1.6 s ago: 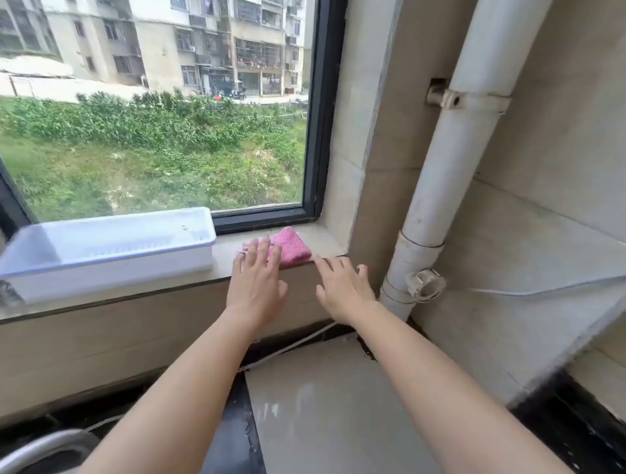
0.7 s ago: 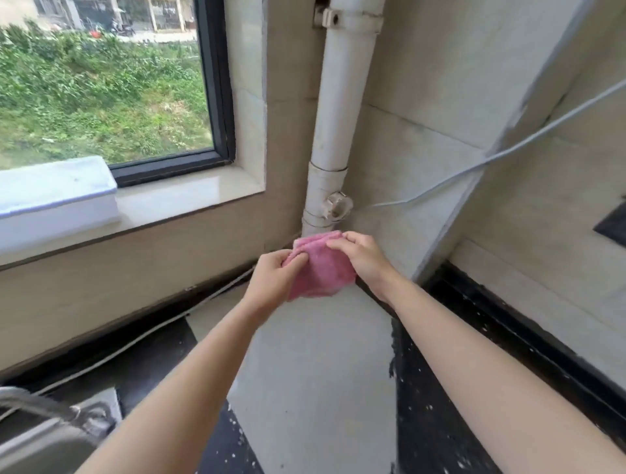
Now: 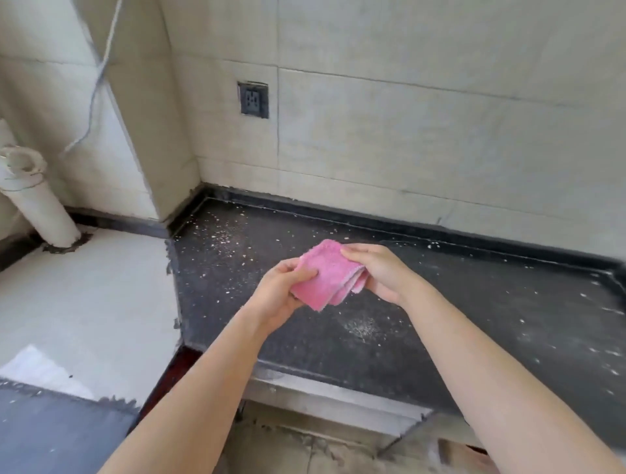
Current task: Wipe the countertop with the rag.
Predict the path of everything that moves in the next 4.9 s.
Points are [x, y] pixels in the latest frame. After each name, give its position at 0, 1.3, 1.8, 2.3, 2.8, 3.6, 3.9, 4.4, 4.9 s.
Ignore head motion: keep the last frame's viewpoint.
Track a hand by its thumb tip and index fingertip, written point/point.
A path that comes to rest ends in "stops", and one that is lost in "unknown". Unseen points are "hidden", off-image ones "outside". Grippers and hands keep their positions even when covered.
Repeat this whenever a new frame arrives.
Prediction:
pink rag: [329, 275] outside outside outside [593, 297] [609, 274] [567, 267] [588, 268] [528, 286]
left hand: [316, 273]/[319, 273] outside/[613, 322] [503, 295]/[498, 290] stops
right hand: [340, 254]/[331, 257] outside outside outside [598, 304]/[578, 290] [621, 278]/[610, 274] [571, 278]/[568, 271] [595, 274]/[579, 266] [536, 294]/[519, 286]

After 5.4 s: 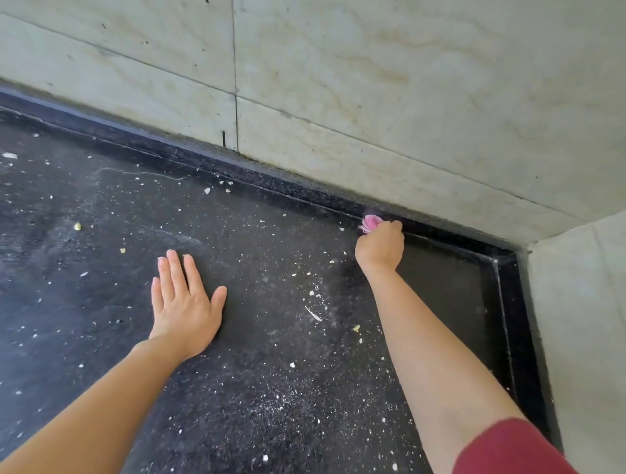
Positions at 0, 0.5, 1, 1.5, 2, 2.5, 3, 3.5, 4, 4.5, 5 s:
pink rag: [371, 224] [342, 221] [385, 238] [259, 272] [388, 299] [416, 320] [490, 366] [435, 343] [496, 368] [508, 403] [369, 397]
left hand: [218, 285]/[181, 257] [221, 286]/[182, 256] [222, 285]/[182, 255] [223, 285]/[185, 254] [221, 286]/[182, 256] [247, 332]/[215, 300] [250, 333]/[215, 303] stops
right hand: [371, 239]/[381, 231] [351, 233]/[348, 215] [395, 251]/[383, 232] [277, 283]/[262, 258] [394, 324]/[399, 295] [427, 338]/[415, 304] [493, 392]/[497, 366] [439, 374]/[442, 340] [509, 395]/[510, 361] [514, 427]/[510, 396] [380, 412]/[366, 373]

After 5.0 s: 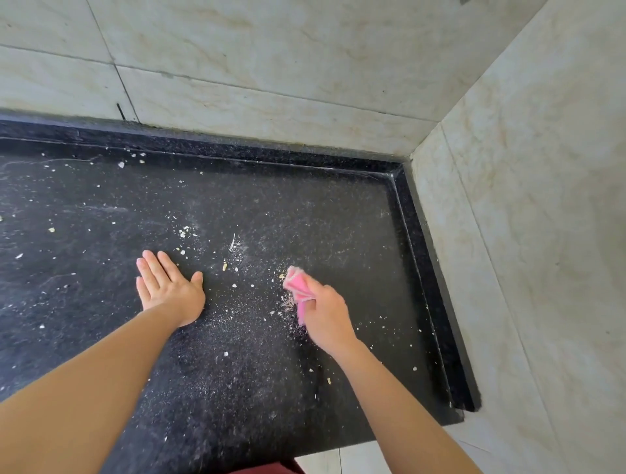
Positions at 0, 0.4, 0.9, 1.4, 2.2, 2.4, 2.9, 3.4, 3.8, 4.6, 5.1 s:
pink rag: [298, 289] [400, 243] [265, 270] [292, 278] [415, 306] [404, 305] [399, 305] [307, 336] [425, 352] [347, 365] [344, 325]
left hand: [195, 271]/[156, 255] [194, 270]/[156, 255] [196, 270]/[158, 253] [159, 319]/[138, 291] [187, 350]/[163, 323] [188, 351]/[163, 324] [188, 351]/[163, 325] [189, 351]/[164, 325] [188, 351]/[165, 323] [190, 349]/[165, 321] [193, 349]/[166, 314]
right hand: [309, 297]/[293, 273] [402, 253]/[399, 235] [272, 275]/[260, 253] [298, 301]/[295, 273] [427, 323]/[429, 309] [411, 325]/[410, 326] [411, 320]/[406, 318] [320, 347]/[301, 318] [436, 380]/[439, 344] [351, 392]/[354, 358] [348, 346]/[336, 310]

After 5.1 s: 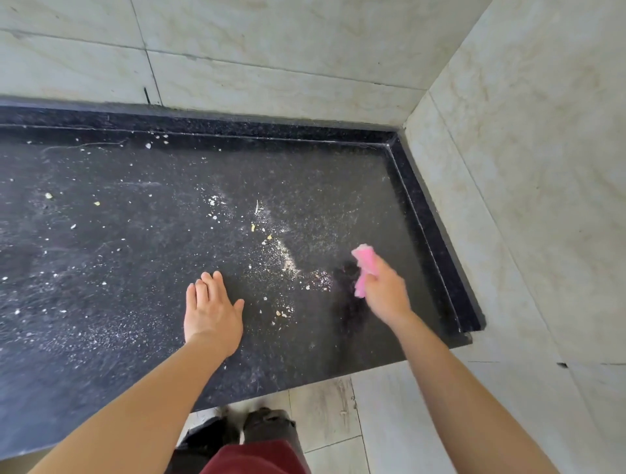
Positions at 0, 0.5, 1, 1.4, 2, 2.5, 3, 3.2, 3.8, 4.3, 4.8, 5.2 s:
pink rag: [365, 266] [367, 253] [297, 263] [293, 243] [314, 214] [216, 214] [210, 200] [166, 218] [231, 250] [325, 279] [228, 302] [349, 331]
left hand: [237, 295]/[210, 268] [237, 294]/[210, 267] [223, 291]/[206, 267] [178, 293]/[152, 267] [178, 292]/[150, 266] [179, 292]/[152, 266] [178, 293]/[151, 266] [178, 292]/[152, 267] [154, 320]/[132, 290] [118, 365]/[85, 335] stops
right hand: [371, 282]/[356, 254] [379, 268]/[373, 249] [308, 275]/[288, 266] [303, 262]/[300, 238] [321, 230]/[310, 211] [225, 232]/[203, 211] [217, 216]/[210, 196] [181, 234]/[160, 208] [247, 268]/[233, 242] [330, 300]/[316, 283] [240, 321]/[212, 286] [356, 353]/[343, 329]

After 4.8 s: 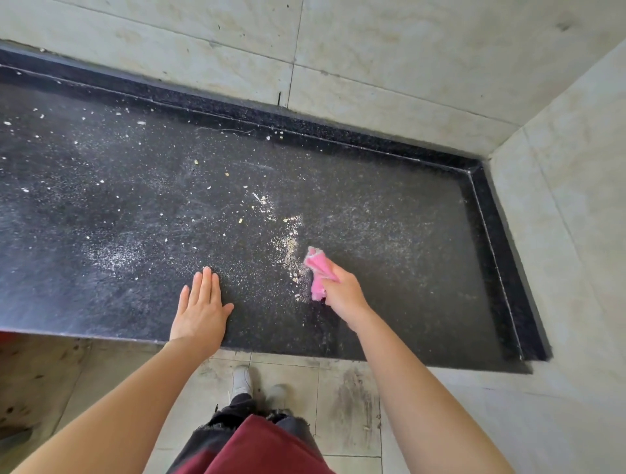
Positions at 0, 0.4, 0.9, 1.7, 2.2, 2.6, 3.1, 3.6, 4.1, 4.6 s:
pink rag: [319, 270] [413, 325] [266, 292] [191, 261] [324, 268] [182, 250] [207, 259] [282, 220] [264, 220] [325, 193]
left hand: [228, 297]/[209, 269] [228, 298]/[210, 269] [220, 299]/[213, 267] [157, 294]/[95, 251] [158, 295]/[88, 250] [159, 297]/[91, 246] [160, 294]/[91, 249] [137, 241]/[89, 216] [154, 216]/[117, 196] [154, 216]/[117, 196]
right hand: [325, 288]/[308, 254] [418, 346]/[406, 324] [266, 317]/[265, 284] [198, 281]/[180, 255] [325, 290]/[331, 267] [186, 263]/[173, 240] [213, 273]/[196, 266] [285, 225]/[274, 229] [269, 235]/[269, 215] [322, 194]/[316, 191]

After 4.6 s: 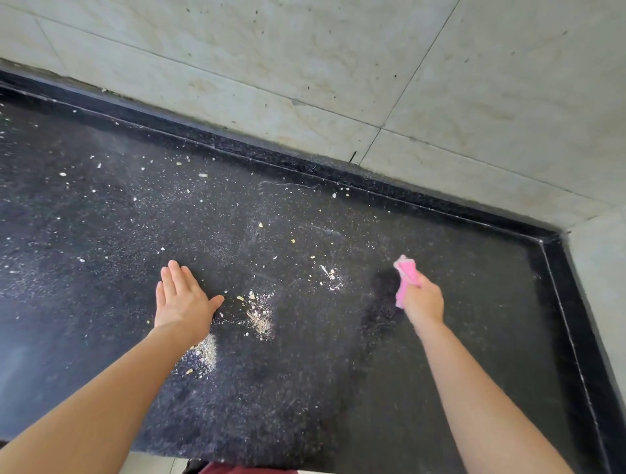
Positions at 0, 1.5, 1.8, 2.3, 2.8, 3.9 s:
pink rag: [406, 278] [291, 239] [414, 208] [359, 206] [338, 185] [258, 177]
left hand: [217, 292]/[177, 267] [226, 292]/[178, 245] [218, 252]/[169, 213] stops
right hand: [403, 280]/[393, 272] [289, 236]/[275, 237] [413, 221]/[409, 209] [355, 207]/[349, 197] [336, 194]/[333, 191] [265, 180]/[252, 184]

